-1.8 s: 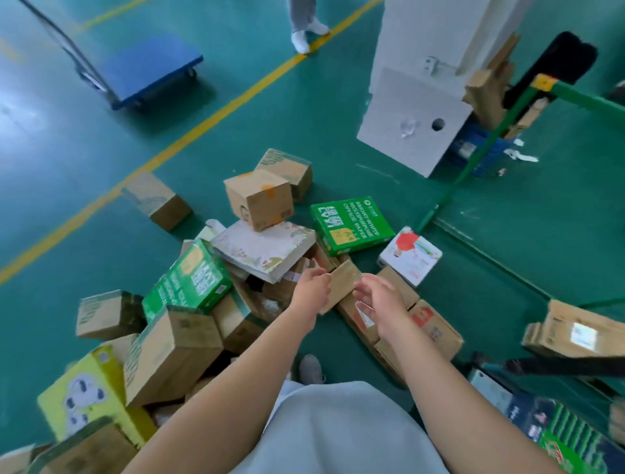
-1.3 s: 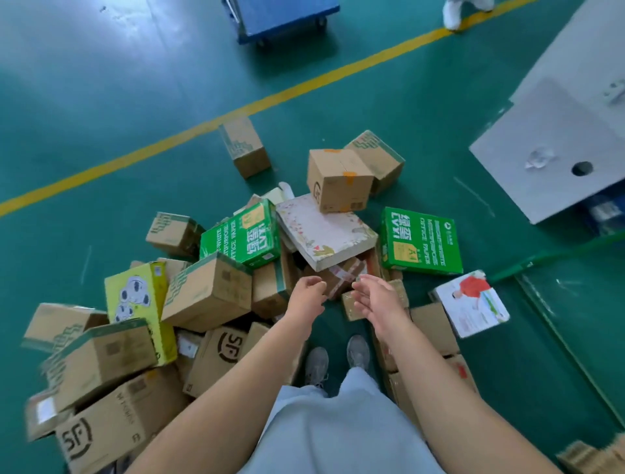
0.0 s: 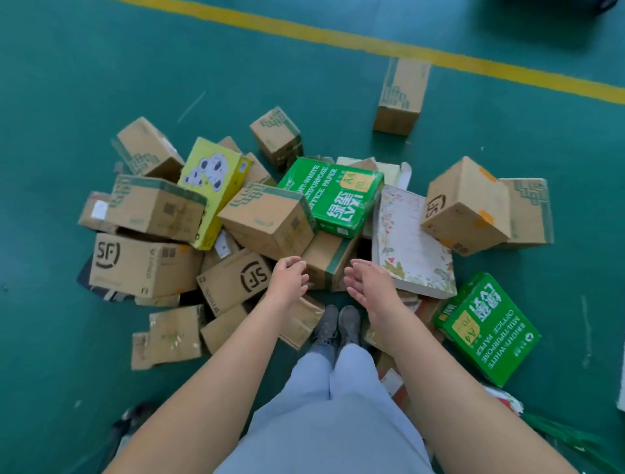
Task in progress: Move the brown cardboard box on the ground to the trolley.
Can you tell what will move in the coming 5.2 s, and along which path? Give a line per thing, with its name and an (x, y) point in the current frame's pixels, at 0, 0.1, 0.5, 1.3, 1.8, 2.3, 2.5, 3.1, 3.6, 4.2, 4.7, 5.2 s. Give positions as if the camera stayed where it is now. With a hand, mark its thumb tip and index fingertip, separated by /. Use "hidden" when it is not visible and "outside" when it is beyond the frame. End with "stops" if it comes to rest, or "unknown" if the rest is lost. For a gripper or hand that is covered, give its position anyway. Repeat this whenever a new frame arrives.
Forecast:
brown cardboard box with green print and QR code: (269, 221) (269, 221) (269, 221) (267, 221) (290, 264) (275, 320) (252, 360) (202, 446) outside outside outside outside
left hand: (302, 264)/(303, 261) (297, 263)/(298, 262) (288, 256)/(286, 255) (270, 241)/(264, 250) (249, 255)/(258, 270) (199, 340)/(220, 340) (151, 421)/(188, 398) outside outside outside outside outside
right hand: (356, 266)/(349, 263) (348, 262)/(342, 260) (319, 243)/(314, 242) (290, 218)/(299, 213) (289, 240)/(310, 236) (257, 298)/(282, 285) (219, 355)/(249, 329) outside/(177, 439) outside outside outside outside

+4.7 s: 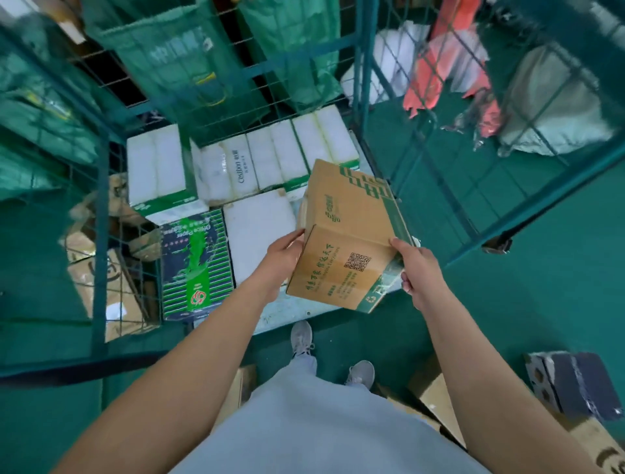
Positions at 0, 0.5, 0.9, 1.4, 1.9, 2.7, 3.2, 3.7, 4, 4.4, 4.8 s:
brown cardboard box with green print and QR code: (348, 237) (261, 199) (223, 188) (224, 178) (217, 160) (212, 146) (217, 158) stops
left hand: (302, 240)/(306, 235) (217, 181)/(217, 199) (188, 169)/(185, 184) (202, 195)/(196, 201) (194, 179)/(202, 185) (191, 165)/(203, 172) (233, 182)/(243, 195) (319, 255)/(326, 268) (400, 356)/(396, 361) (495, 450)/(474, 442) (586, 443)/(555, 438)
right hand: (393, 239)/(400, 254) (295, 198)/(297, 208) (241, 181)/(247, 189) (223, 183)/(230, 182) (221, 171)/(235, 158) (209, 160)/(225, 147) (251, 185)/(267, 183) (347, 283)/(352, 286) (434, 426)/(423, 427) outside outside

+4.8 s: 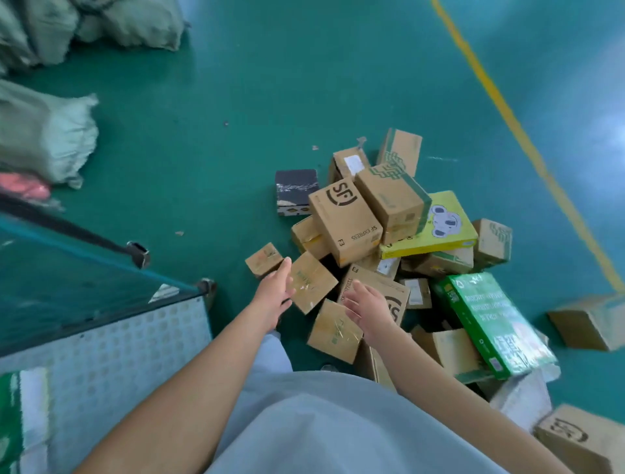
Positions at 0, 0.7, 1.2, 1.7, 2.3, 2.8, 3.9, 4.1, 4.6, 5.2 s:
SF Express cardboard box with orange tape: (345, 221) (345, 221) (345, 221) (349, 218) (328, 223) (298, 231) (144, 410) (82, 464) outside (25, 464)
left hand: (289, 257)/(294, 268) (300, 204)/(296, 218) (320, 208)/(314, 215) (331, 198)/(319, 188) (304, 200)/(293, 202) (265, 219)/(249, 232) outside outside outside outside
right hand: (355, 282)/(351, 287) (349, 253)/(345, 256) (352, 246)/(349, 247) (352, 236)/(358, 242) (342, 234)/(351, 243) (325, 217)/(347, 221) (137, 337)/(176, 320) (85, 413)/(109, 395) outside/(44, 452) (66, 432)/(93, 405)

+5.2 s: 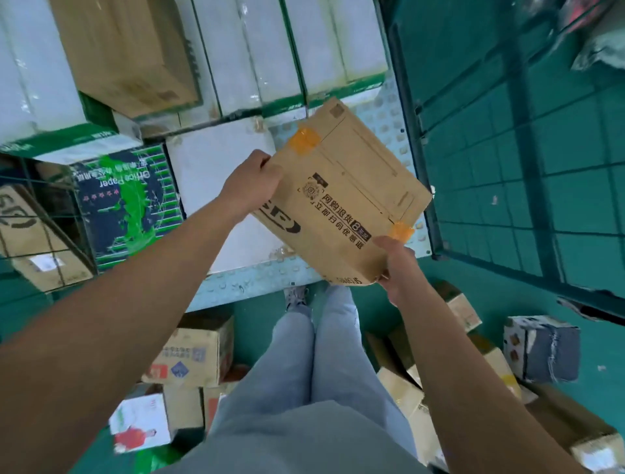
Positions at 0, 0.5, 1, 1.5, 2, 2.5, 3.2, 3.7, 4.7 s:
SF Express cardboard box with orange tape: (339, 193) (354, 148) (321, 136) (314, 138) (313, 141) (312, 141) (313, 158) (313, 158) hidden
left hand: (275, 164)/(273, 166) (297, 126)/(302, 117) (301, 193)/(298, 168) (304, 206)/(304, 166) (293, 206)/(312, 174) (313, 211)/(312, 178) (306, 256)/(300, 222) (397, 355)/(395, 307) outside
right hand: (373, 243)/(387, 248) (354, 212)/(365, 217) (359, 184)/(372, 174) (336, 181)/(358, 168) (342, 187)/(365, 172) (346, 188)/(367, 168) (354, 253)/(378, 233) (441, 395)/(463, 370) outside

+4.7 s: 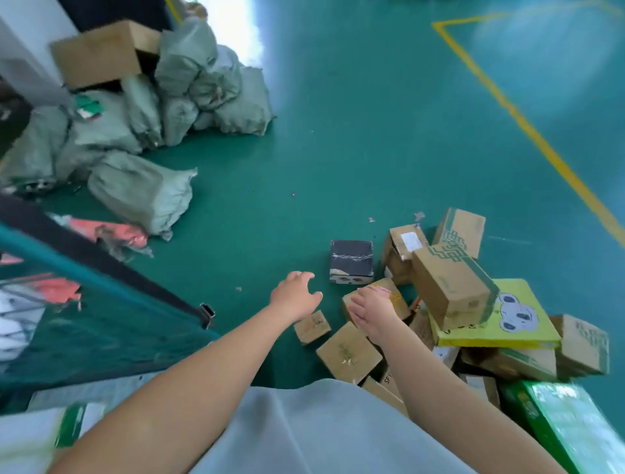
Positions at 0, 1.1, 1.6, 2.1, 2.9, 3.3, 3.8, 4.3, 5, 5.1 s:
brown cardboard box with green stripe pattern: (453, 284) (453, 284) (453, 284) (453, 284) (456, 287) (435, 288) (424, 292) (390, 284) (304, 327) (287, 354)
left hand: (319, 292)/(311, 275) (416, 252)/(416, 242) (413, 225)/(413, 223) (401, 235)/(399, 235) (437, 257)/(432, 255) (425, 244)/(412, 244) (426, 226)/(407, 232) (356, 230)/(341, 245) (242, 338)/(236, 343) (220, 367)/(220, 365)
right hand: (357, 292)/(355, 290) (452, 287)/(444, 290) (438, 253)/(435, 262) (421, 257)/(417, 261) (459, 286)/(473, 309) (456, 290)/(461, 311) (486, 319)/(472, 339) (455, 308)/(449, 327) (350, 330)/(366, 331) (331, 349)/(349, 341)

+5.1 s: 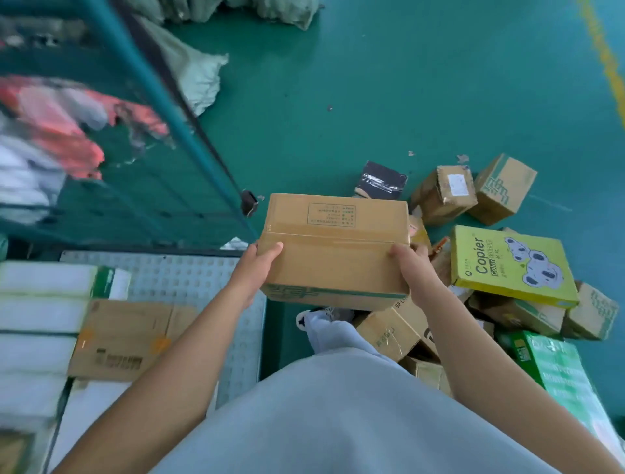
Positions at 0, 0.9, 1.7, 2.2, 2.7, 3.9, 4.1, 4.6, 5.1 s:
brown cardboard box with green stripe pattern: (335, 250) (46, 469) outside outside outside outside outside outside outside
left hand: (279, 241)/(274, 243) outside outside (30, 445)/(49, 438) outside outside outside outside outside
right hand: (394, 247)/(408, 247) (40, 424)/(57, 372) outside outside outside outside outside outside outside

